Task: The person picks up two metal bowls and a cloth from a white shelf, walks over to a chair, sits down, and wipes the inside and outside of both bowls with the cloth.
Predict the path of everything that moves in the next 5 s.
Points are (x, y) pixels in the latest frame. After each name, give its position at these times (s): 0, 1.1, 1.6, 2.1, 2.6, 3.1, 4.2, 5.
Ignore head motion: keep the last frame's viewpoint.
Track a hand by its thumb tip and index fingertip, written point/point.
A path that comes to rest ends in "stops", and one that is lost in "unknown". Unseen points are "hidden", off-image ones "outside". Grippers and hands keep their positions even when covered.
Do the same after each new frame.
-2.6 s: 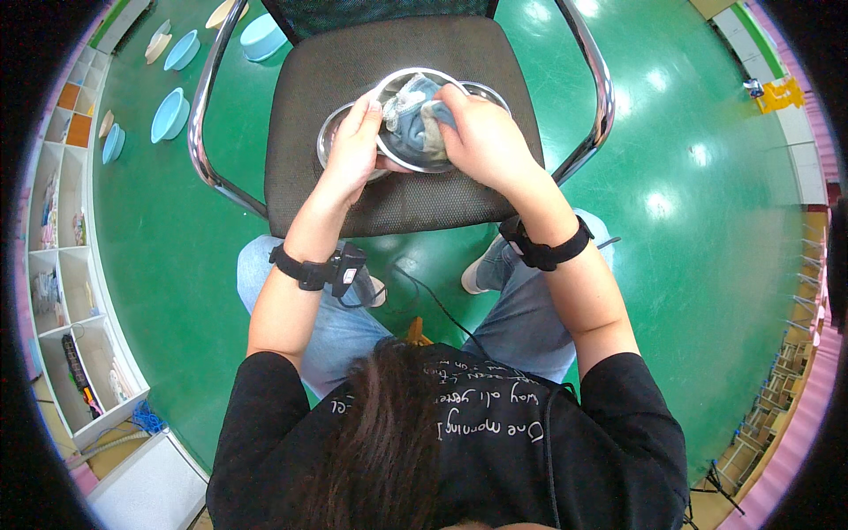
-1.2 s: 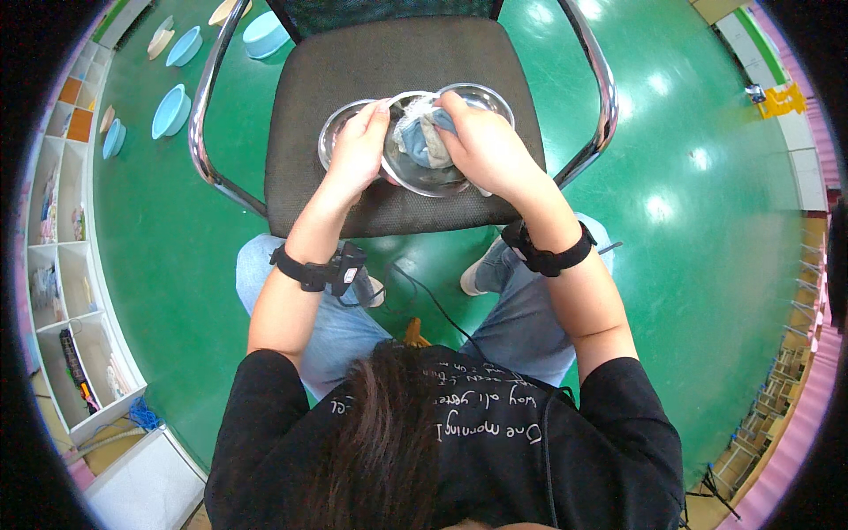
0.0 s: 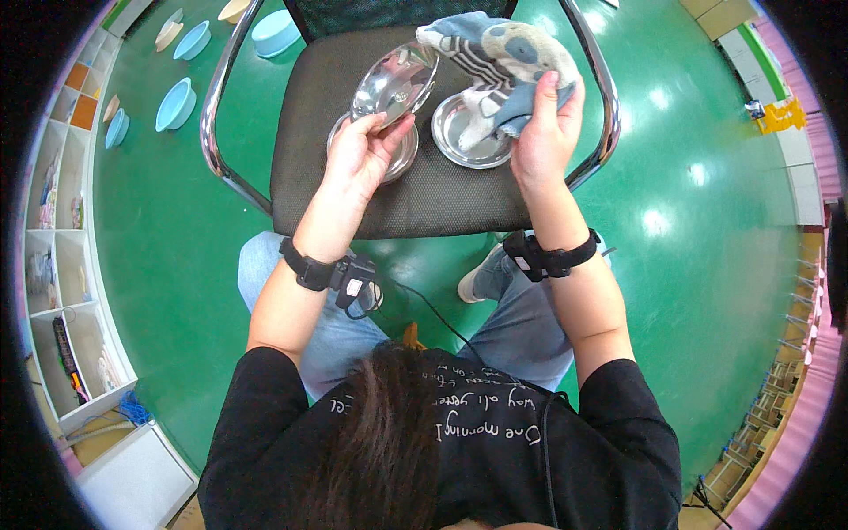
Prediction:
blue and white patterned cloth: (501, 69) (460, 81) (502, 95) (462, 166) (467, 157) (549, 86) (543, 95) (522, 94)
shiny metal bowl: (395, 85) (428, 116) (454, 122) (436, 152) (381, 132) (467, 122) (500, 126) (500, 126)
left hand: (378, 113)/(391, 107) (427, 142)/(440, 128) (438, 144)/(439, 125) (393, 117)/(392, 103) (349, 100)/(349, 89) (415, 116)/(403, 93) (391, 106)/(387, 86) (334, 118)/(328, 112)
right hand: (547, 74)/(543, 57) (455, 133)/(443, 73) (536, 81)/(477, 53) (445, 117)/(418, 131) (461, 121)/(442, 131) (591, 79)/(567, 59) (591, 84)/(566, 66) (568, 82)/(543, 68)

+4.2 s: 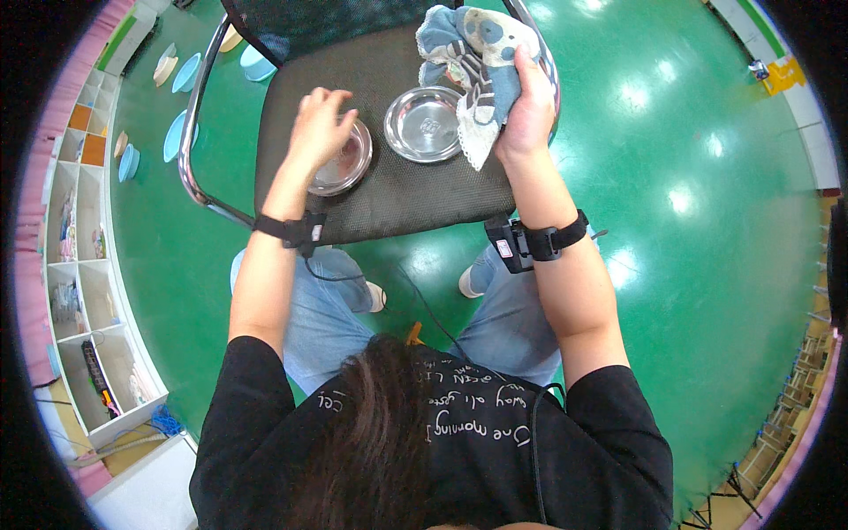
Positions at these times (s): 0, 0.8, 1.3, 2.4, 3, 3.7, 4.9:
blue and white patterned cloth: (477, 73) (458, 77) (370, 104) (348, 134) (374, 115) (351, 144) (358, 144)
shiny metal bowl: (337, 158) (328, 151) (335, 132) (338, 127) (362, 141) (330, 129) (339, 128)
left hand: (352, 115)/(346, 96) (304, 134)/(299, 129) (315, 119)/(318, 107) (308, 111)/(328, 104) (338, 115)/(353, 106) (306, 109)/(323, 102) (319, 108)/(336, 101)
right hand: (525, 48)/(498, 37) (503, 53)/(477, 45) (359, 134)/(362, 97) (354, 154)/(361, 139) (377, 126)/(387, 113) (354, 154)/(360, 140) (354, 152)/(359, 139)

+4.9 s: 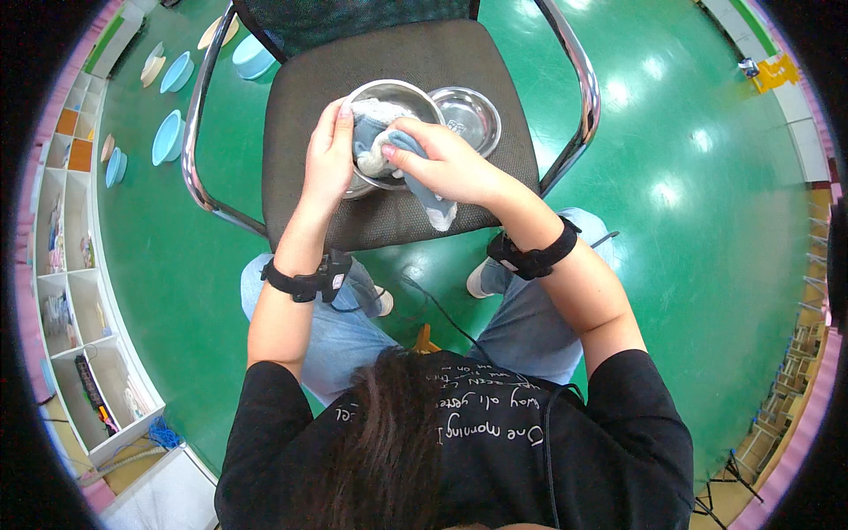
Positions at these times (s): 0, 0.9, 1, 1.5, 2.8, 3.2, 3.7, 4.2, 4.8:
blue and white patterned cloth: (390, 148) (441, 75) (406, 63) (422, 79) (434, 149) (507, 71) (524, 73) (517, 77) (508, 81)
shiny metal bowl: (394, 132) (393, 106) (388, 134) (399, 125) (362, 136) (407, 121) (467, 128) (440, 130) (440, 130)
shiny metal bowl: (355, 185) (355, 185) (355, 185) (355, 185) (355, 185) (355, 185) (355, 185) (355, 185) (345, 157)
left hand: (344, 107)/(359, 101) (376, 129)/(391, 117) (378, 131)/(392, 122) (398, 138)/(398, 121) (342, 107)/(330, 102) (368, 121)/(358, 114) (416, 129)/(403, 117) (337, 133)/(329, 113) (311, 142)/(305, 134)
right hand: (387, 156)/(388, 143) (442, 97)/(446, 62) (399, 145)/(388, 89) (436, 104)/(429, 53) (431, 96)/(403, 109) (560, 50)/(530, 33) (575, 53)/(548, 34) (568, 56)/(541, 40) unknown

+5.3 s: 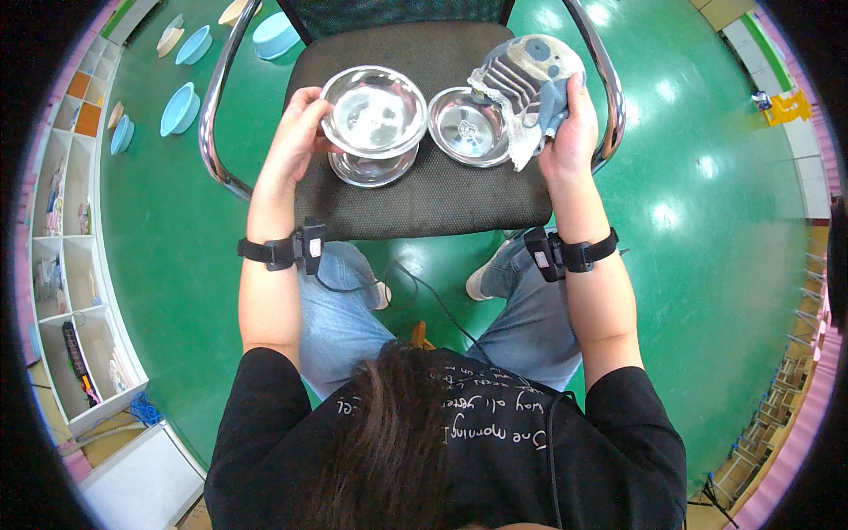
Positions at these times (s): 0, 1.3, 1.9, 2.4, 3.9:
blue and white patterned cloth: (529, 90) (442, 113) (438, 131) (467, 101) (444, 114)
shiny metal bowl: (374, 111) (427, 122) (441, 131) (441, 127) (433, 126)
left hand: (330, 106)/(331, 99) (427, 134)/(407, 80) (403, 117)/(406, 91) (414, 124)/(414, 95) (387, 103)/(394, 91)
right hand: (579, 76)/(552, 60) (449, 116)/(435, 117) (436, 149)/(445, 148) (456, 136)/(464, 128) (447, 141)/(461, 138)

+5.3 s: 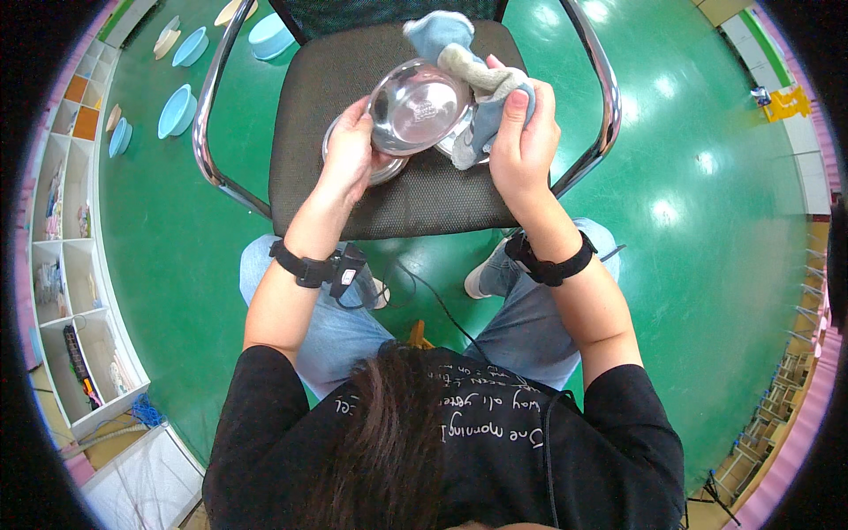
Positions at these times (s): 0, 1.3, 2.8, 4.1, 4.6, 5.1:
blue and white patterned cloth: (474, 86) (425, 74) (531, 83) (525, 85) (519, 85) (519, 89)
shiny metal bowl: (419, 107) (430, 149) (412, 108) (468, 124) stops
shiny metal bowl: (375, 163) (375, 163) (375, 163) (375, 163) (375, 163) (368, 143)
left hand: (371, 108)/(382, 96) (413, 127)/(391, 91) (375, 109)/(367, 106) (420, 139)/(406, 124) (345, 126)/(327, 117) (334, 135)/(318, 131)
right hand: (509, 90)/(499, 84) (533, 82)/(459, 53) (585, 64)/(549, 41) (575, 68)/(543, 46) (549, 75)/(534, 56) (549, 77)/(534, 59)

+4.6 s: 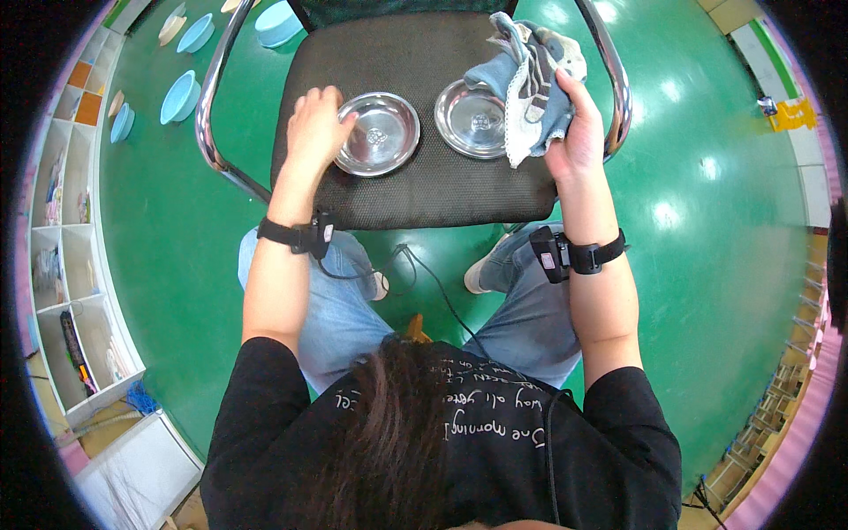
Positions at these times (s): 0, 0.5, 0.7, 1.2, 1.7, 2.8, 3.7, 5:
blue and white patterned cloth: (531, 82) (531, 86) (520, 82) (490, 74) (457, 76) (439, 113) (485, 96) (434, 127)
shiny metal bowl: (376, 134) (375, 133) (374, 127) (421, 116) (450, 135) (445, 110) (450, 117) (446, 124)
left hand: (353, 115)/(335, 105) (341, 124)/(325, 119) (338, 107)/(327, 104) (385, 99)/(381, 77) (430, 113)/(424, 87) (402, 97)/(414, 69) (418, 105)/(428, 76) (402, 101)/(420, 80)

